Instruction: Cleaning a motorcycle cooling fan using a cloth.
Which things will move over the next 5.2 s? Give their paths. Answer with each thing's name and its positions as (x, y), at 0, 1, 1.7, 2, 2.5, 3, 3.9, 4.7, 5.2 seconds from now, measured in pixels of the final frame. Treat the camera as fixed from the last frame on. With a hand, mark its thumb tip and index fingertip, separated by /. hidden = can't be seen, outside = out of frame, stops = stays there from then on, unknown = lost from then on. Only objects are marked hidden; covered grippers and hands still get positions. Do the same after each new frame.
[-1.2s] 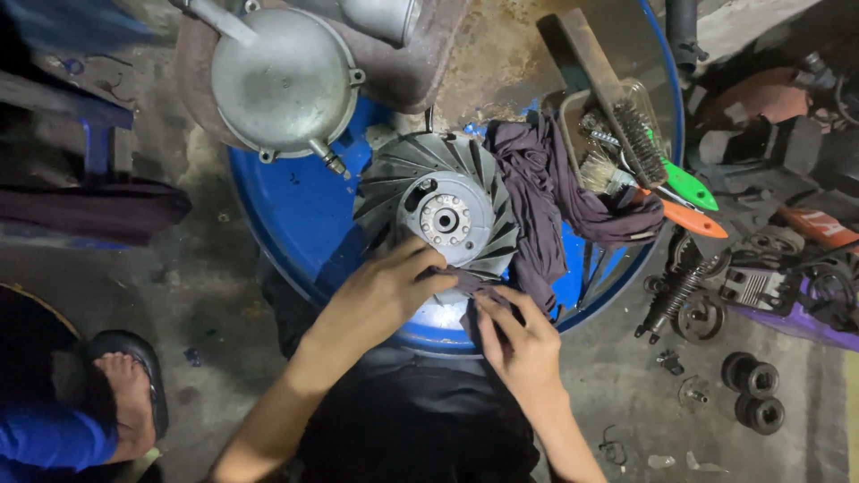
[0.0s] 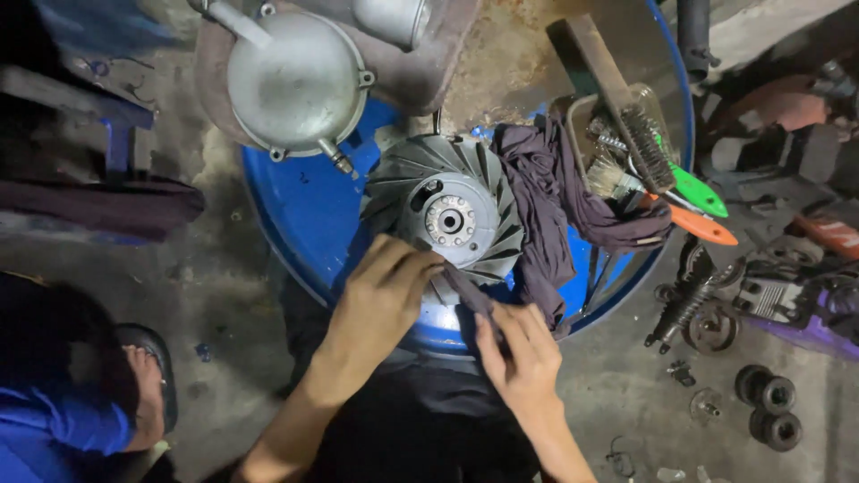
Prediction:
dark purple cloth: (537, 248) (533, 240) (535, 245) (536, 241) (534, 238) (535, 245) (533, 248) (511, 226) (521, 223)
left hand: (429, 275)/(437, 262) (395, 272)/(419, 256) (409, 259)/(421, 242) (400, 248)/(413, 235) (400, 249)/(406, 239) (393, 239)/(397, 227) (379, 257)/(403, 212) (360, 227)/(336, 175) (344, 202)/(365, 189)
right hand: (480, 320)/(489, 306) (464, 313)/(467, 296) (455, 318)/(442, 283) (460, 317)/(441, 270) (459, 320)/(437, 267) (414, 325)/(407, 263) (431, 331)/(420, 274) (400, 221)/(390, 207) (399, 182)/(393, 186)

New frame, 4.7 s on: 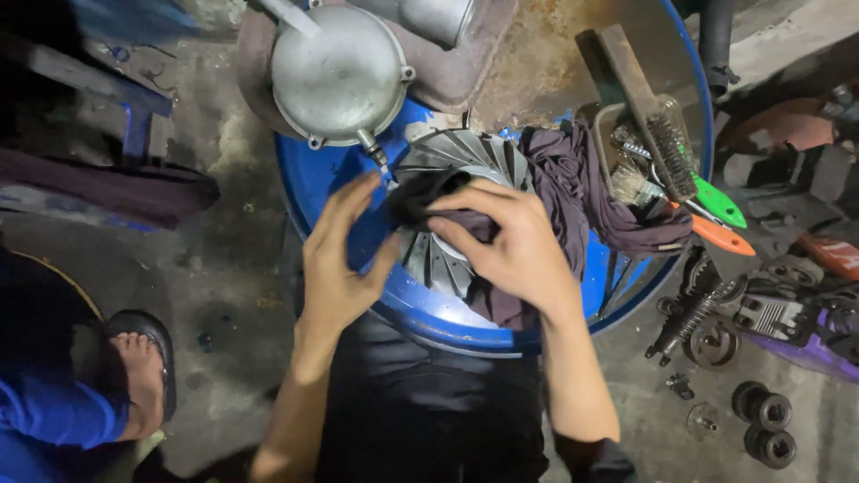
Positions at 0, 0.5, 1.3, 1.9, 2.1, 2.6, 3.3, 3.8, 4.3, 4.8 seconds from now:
left hand: (394, 228)/(377, 177) (375, 204)/(397, 192) (404, 206)/(403, 192) (386, 226)/(411, 189) (361, 239)/(396, 200) (357, 258)/(387, 213) (360, 267)/(394, 241) (359, 269)/(390, 241) (380, 234)/(412, 210) (380, 218)/(419, 195)
right hand: (436, 224)/(428, 210) (432, 188)/(425, 191) (444, 186)/(444, 177) (455, 171)/(445, 175) (443, 187)/(430, 186) (441, 188)/(426, 193) (425, 198)/(422, 201) (424, 192)/(421, 197) (461, 154)/(447, 167) (475, 150)/(457, 157)

